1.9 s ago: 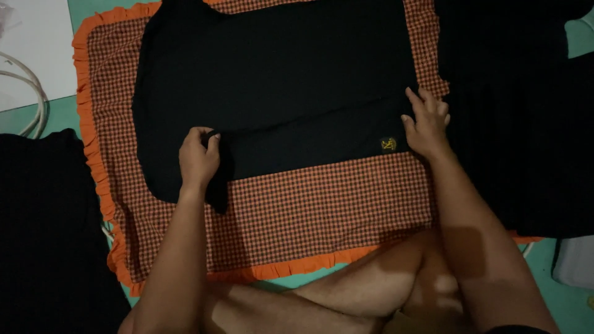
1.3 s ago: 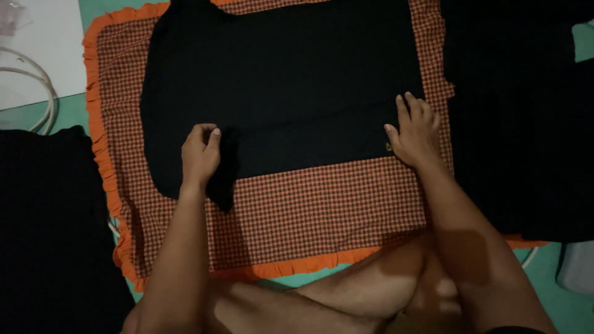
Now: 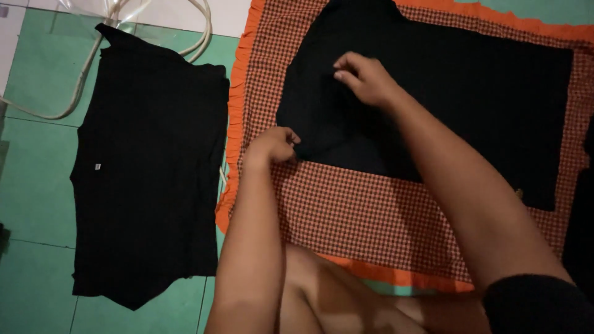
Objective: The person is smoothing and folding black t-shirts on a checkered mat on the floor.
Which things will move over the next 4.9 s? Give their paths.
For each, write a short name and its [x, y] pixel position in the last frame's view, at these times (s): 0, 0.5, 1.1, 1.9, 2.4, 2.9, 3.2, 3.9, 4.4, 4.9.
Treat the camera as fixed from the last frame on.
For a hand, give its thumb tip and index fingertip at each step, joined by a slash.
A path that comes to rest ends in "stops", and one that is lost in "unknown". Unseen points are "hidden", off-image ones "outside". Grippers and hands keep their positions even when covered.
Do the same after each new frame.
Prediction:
black t-shirt with yellow logo: [420, 107] [424, 111] [425, 110] [427, 106] [425, 107] [428, 111] stops
left hand: [289, 162]/[295, 146] [289, 150]/[287, 142] [286, 146]/[284, 141] [284, 158]/[282, 149] [281, 149]/[279, 148] [281, 152]/[279, 148] [277, 160]/[280, 147] [282, 152]/[277, 153] [283, 150]/[272, 153] [276, 154]/[292, 135]
right hand: [340, 76]/[338, 69] [329, 103]/[329, 67] [339, 122]/[335, 100] [339, 73]/[345, 55] [349, 59]/[350, 35] [388, 85]/[342, 54] [389, 86]/[341, 56] [397, 83]/[349, 50] [396, 82]/[350, 48] [398, 83]/[353, 46]

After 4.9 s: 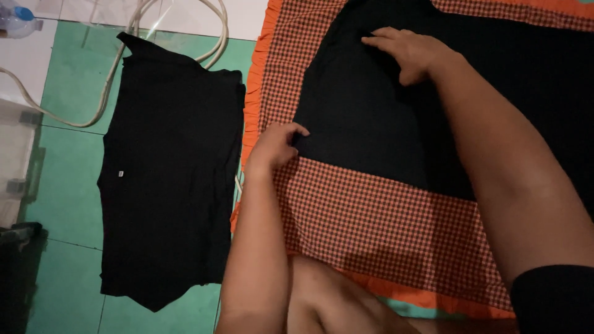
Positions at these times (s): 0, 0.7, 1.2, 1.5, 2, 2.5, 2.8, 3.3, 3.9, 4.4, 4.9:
black t-shirt with yellow logo: [452, 103] [463, 105] [461, 99] [452, 103] [461, 105] [466, 105] [471, 106] [461, 105] [466, 108] [462, 109] [479, 106]
left hand: [288, 154]/[305, 135] [330, 122]/[328, 106] [392, 131]/[396, 117] [421, 137]/[424, 124] [421, 137]/[420, 129] [425, 137]/[422, 127] [453, 146]/[461, 131] [440, 137]/[434, 131] [446, 140]/[446, 131] [499, 149]/[500, 134] [537, 178]/[534, 155]
right hand: [416, 75]/[366, 39] [404, 86]/[398, 57] [524, 131]/[526, 112] [575, 161]/[580, 138] [593, 158]/outside outside/[593, 158] outside/[588, 158] outside/[592, 159] outside [574, 195]/[592, 157] [584, 188]/outside

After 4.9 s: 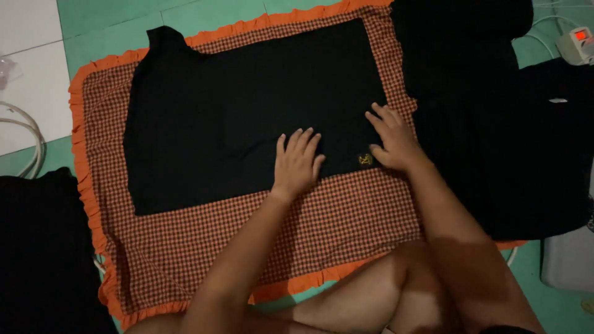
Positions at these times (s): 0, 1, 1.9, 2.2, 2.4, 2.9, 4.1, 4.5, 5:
left hand: [324, 155]/[318, 136] [307, 162]/[293, 134] [252, 159]/[246, 147] [252, 169]/[242, 144] [245, 166]/[238, 145] [218, 174]/[208, 148] [172, 182]/[148, 160] [188, 140]/[170, 115] [157, 135]/[144, 119]
right hand: [371, 145]/[368, 112] [333, 158]/[344, 117] [332, 158]/[343, 118] [332, 158]/[346, 116] [333, 156]/[349, 114] [326, 161]/[337, 122] [236, 199]/[242, 160] [206, 151]/[205, 118] [201, 152]/[205, 113]

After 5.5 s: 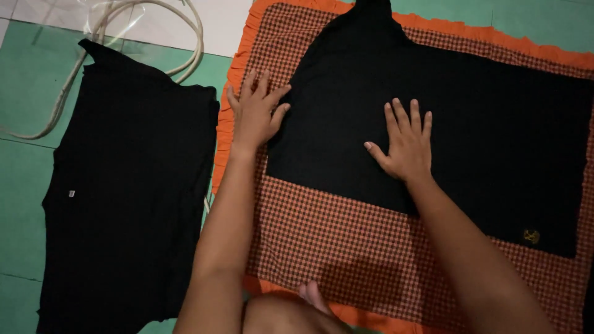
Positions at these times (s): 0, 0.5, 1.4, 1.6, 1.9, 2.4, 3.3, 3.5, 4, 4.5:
left hand: [288, 106]/[289, 88] [311, 109]/[315, 98] [308, 89]/[306, 70] [307, 90]/[306, 67] [308, 98]/[304, 78] [298, 106]/[298, 99] [271, 139]/[273, 126] [319, 116]/[321, 101] [342, 111]/[336, 80] [329, 84]/[327, 69]
right hand: [367, 144]/[388, 107] [367, 142]/[388, 107] [366, 143]/[386, 107] [366, 142]/[386, 107] [367, 142]/[387, 107] [367, 142]/[387, 104] [366, 142]/[388, 106] [368, 141]/[389, 106] [368, 144]/[391, 106] [387, 114]/[395, 99]

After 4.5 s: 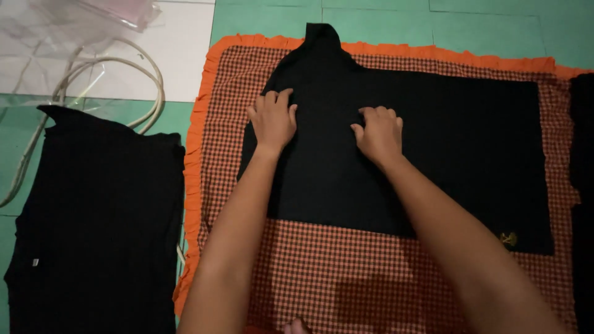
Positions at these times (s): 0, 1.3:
black t-shirt with yellow logo: [392, 148] [407, 168]
left hand: [294, 106]/[290, 93] [257, 197]/[266, 195]
right hand: [355, 128]/[362, 113] [338, 214]/[334, 214]

